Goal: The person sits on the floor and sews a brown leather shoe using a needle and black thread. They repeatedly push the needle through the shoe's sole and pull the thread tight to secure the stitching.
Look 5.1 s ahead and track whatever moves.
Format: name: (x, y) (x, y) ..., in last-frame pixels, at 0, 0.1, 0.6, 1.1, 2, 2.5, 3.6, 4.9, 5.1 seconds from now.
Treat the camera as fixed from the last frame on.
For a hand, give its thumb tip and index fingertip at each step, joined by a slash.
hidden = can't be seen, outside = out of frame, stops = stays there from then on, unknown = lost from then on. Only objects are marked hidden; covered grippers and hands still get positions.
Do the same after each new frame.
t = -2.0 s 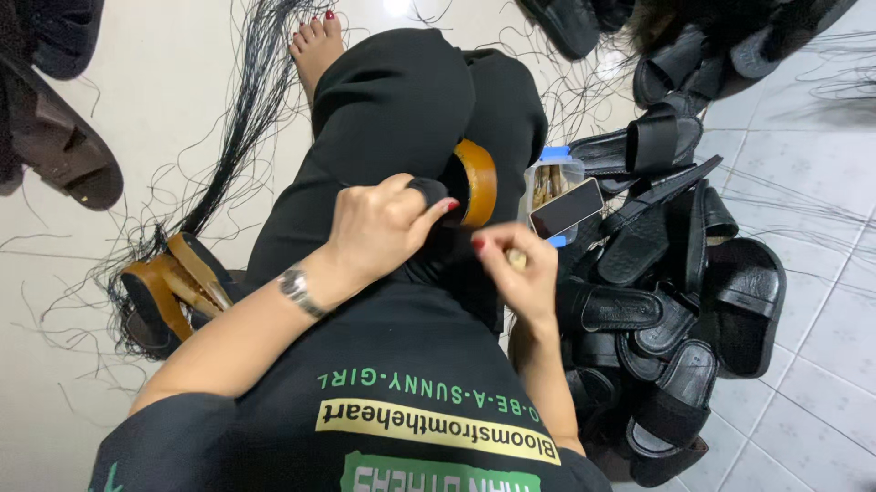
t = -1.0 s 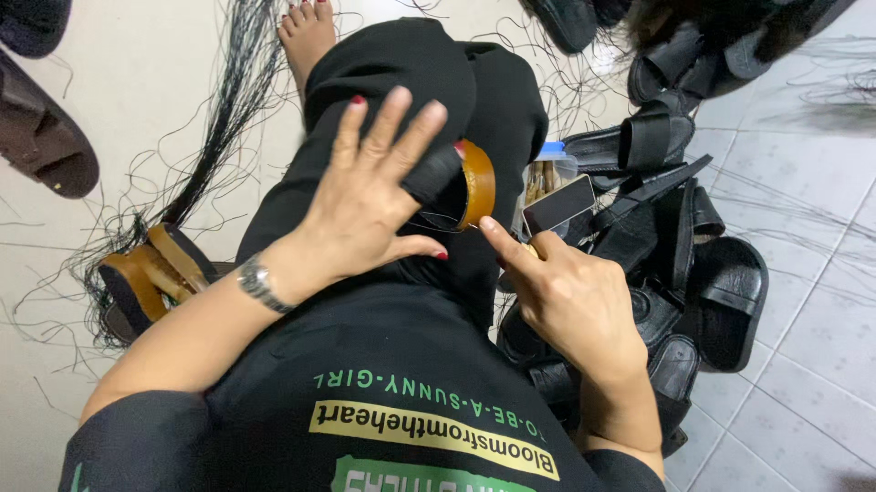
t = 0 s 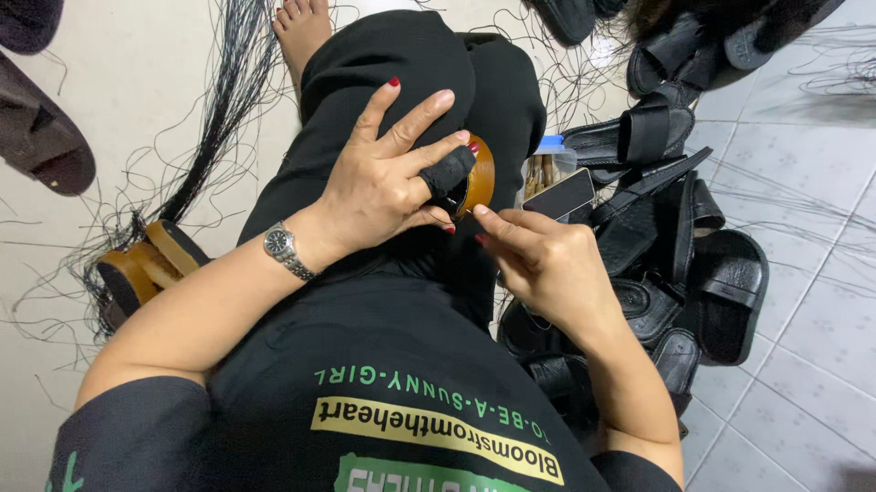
shoe with tan-brown sole: (474, 178) (470, 175) (461, 199) (458, 191) (461, 197) (456, 199) (453, 199) (469, 189) (462, 191)
wooden-handled sewing awl: (498, 228) (498, 230) (481, 259) (523, 298) (518, 281) (756, 333) (495, 312) (513, 256) (499, 243)
black stitching thread: (453, 219) (455, 221) (448, 247) (477, 261) (448, 249) (448, 240) (449, 260) (458, 235) (453, 233)
left hand: (460, 231)/(430, 177) (448, 234)/(425, 193) (427, 262)/(429, 265) (433, 248)/(438, 227) (430, 260)/(422, 247) (122, 95)/(76, 109) (429, 241)/(403, 240) (463, 243)/(417, 215) (467, 245)/(408, 213)
right hand: (488, 244)/(476, 209) (486, 253)/(475, 217) (478, 274)/(474, 252) (528, 336)/(515, 278) (489, 281)/(478, 274) (736, 292)/(762, 304) (447, 294)/(444, 290) (509, 284)/(484, 224) (510, 274)/(474, 226)

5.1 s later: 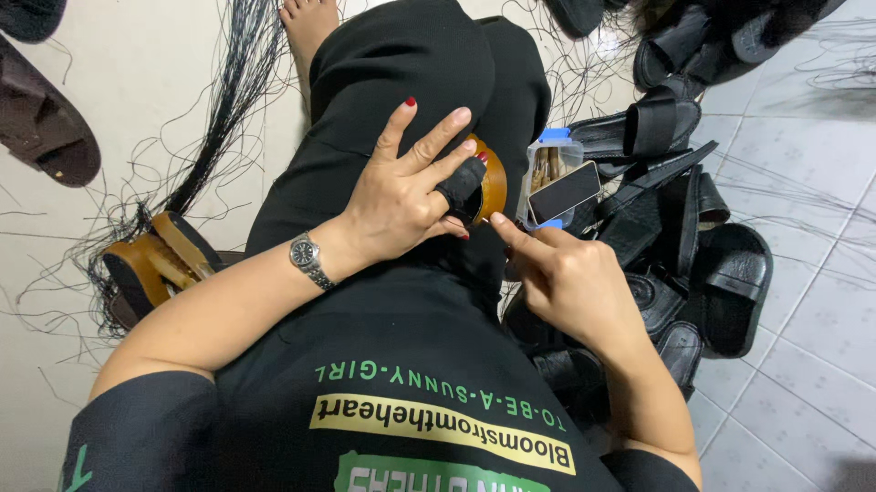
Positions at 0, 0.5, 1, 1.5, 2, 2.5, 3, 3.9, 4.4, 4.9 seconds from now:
shoe with tan-brown sole: (483, 180) (482, 177) (478, 205) (478, 205) (469, 200) (477, 197) (471, 187) stops
wooden-handled sewing awl: (517, 234) (504, 227) (494, 259) (517, 281) (532, 298) (526, 279) (776, 308) (510, 256) (513, 252) (511, 260)
black stitching thread: (471, 224) (466, 221) (457, 243) (467, 254) (473, 259) (465, 256) (446, 234) (454, 244) (460, 231) (394, 206)
left hand: (485, 235)/(426, 203) (484, 232)/(425, 190) (435, 292)/(429, 277) (452, 260)/(460, 240) (453, 246)/(459, 213) (443, 257)/(441, 248) (157, 98)/(77, 89) (435, 253)/(389, 261) (448, 189)/(427, 203) (138, 139)/(148, 123)
right hand: (528, 265)/(493, 216) (507, 244)/(486, 210) (490, 280)/(488, 263) (525, 298)/(494, 264) (488, 300)/(490, 298) (495, 281)/(484, 273) (762, 273)/(770, 289) (467, 245)/(477, 230) (476, 231)/(474, 241) (515, 292)/(499, 253)

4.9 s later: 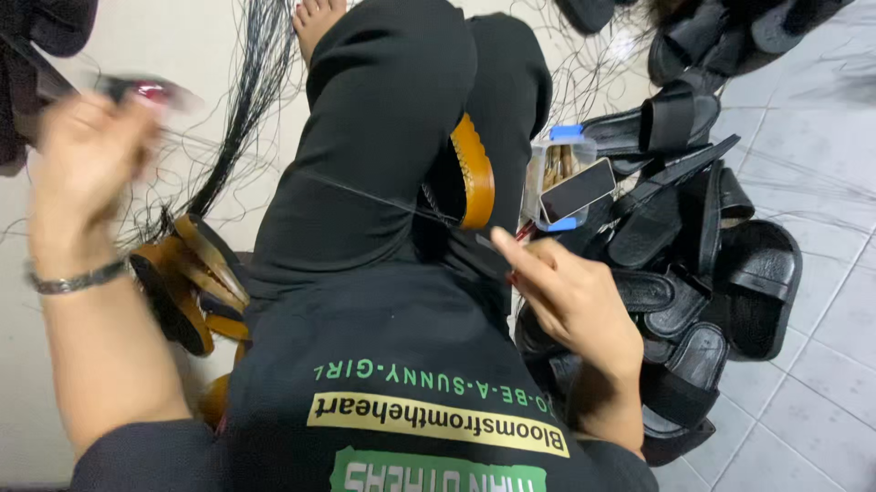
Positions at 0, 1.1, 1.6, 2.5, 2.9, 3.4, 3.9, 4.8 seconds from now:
wooden-handled sewing awl: (508, 251) (509, 236) (509, 228) (492, 237) (487, 241) (541, 283) (537, 275) (533, 301)
black stitching thread: (397, 204) (473, 226) (469, 223) (460, 218) (451, 229) (490, 257) (479, 241) (439, 219)
left hand: (151, 142)/(160, 127) (476, 232)/(431, 209) (478, 232)/(423, 208) (473, 241)/(417, 207) (439, 261)/(454, 252) (442, 242)/(456, 217) (464, 233)/(465, 194) (422, 205)/(417, 204)
right hand: (514, 285)/(495, 244) (518, 259)/(496, 219) (512, 249)/(491, 217) (488, 251)/(482, 222) (497, 259)/(497, 244) (567, 321)/(535, 269) (499, 267)/(507, 238) (487, 290)/(494, 257)

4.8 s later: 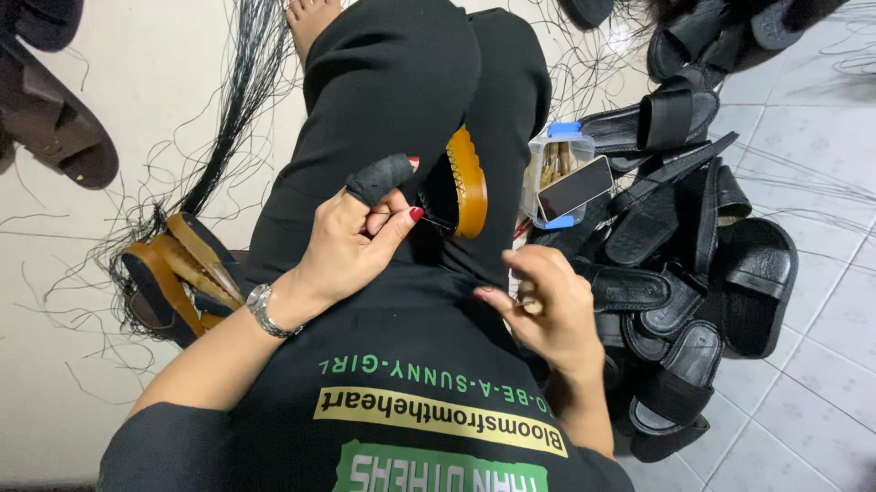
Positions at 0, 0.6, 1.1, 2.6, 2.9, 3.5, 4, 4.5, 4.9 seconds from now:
shoe with tan-brown sole: (460, 183) (460, 183) (460, 183) (469, 178) (463, 179) (473, 158) (473, 158) (482, 161) (484, 162)
wooden-handled sewing awl: (531, 305) (525, 286) (782, 297) (521, 243) (490, 219) (481, 351) (525, 250) (533, 252) (521, 237)
black stitching thread: (437, 221) (453, 224) (459, 220) (465, 225) (458, 234) (457, 277) (386, 190) (463, 216) (473, 218)
left hand: (419, 207)/(414, 206) (422, 243)/(416, 228) (104, 85)/(75, 103) (455, 203)/(420, 222) (446, 238)/(418, 236) (451, 252)/(419, 257) (293, 156)/(194, 62) (479, 230)/(450, 205) (484, 230)/(465, 185)
right hand: (484, 293)/(492, 260) (487, 280)/(470, 278) (749, 245)/(810, 258) (482, 221)/(486, 231) (449, 208)/(477, 179) (468, 342)/(446, 320) (516, 263)/(494, 227) (534, 274)/(505, 221) (520, 257)/(497, 226)

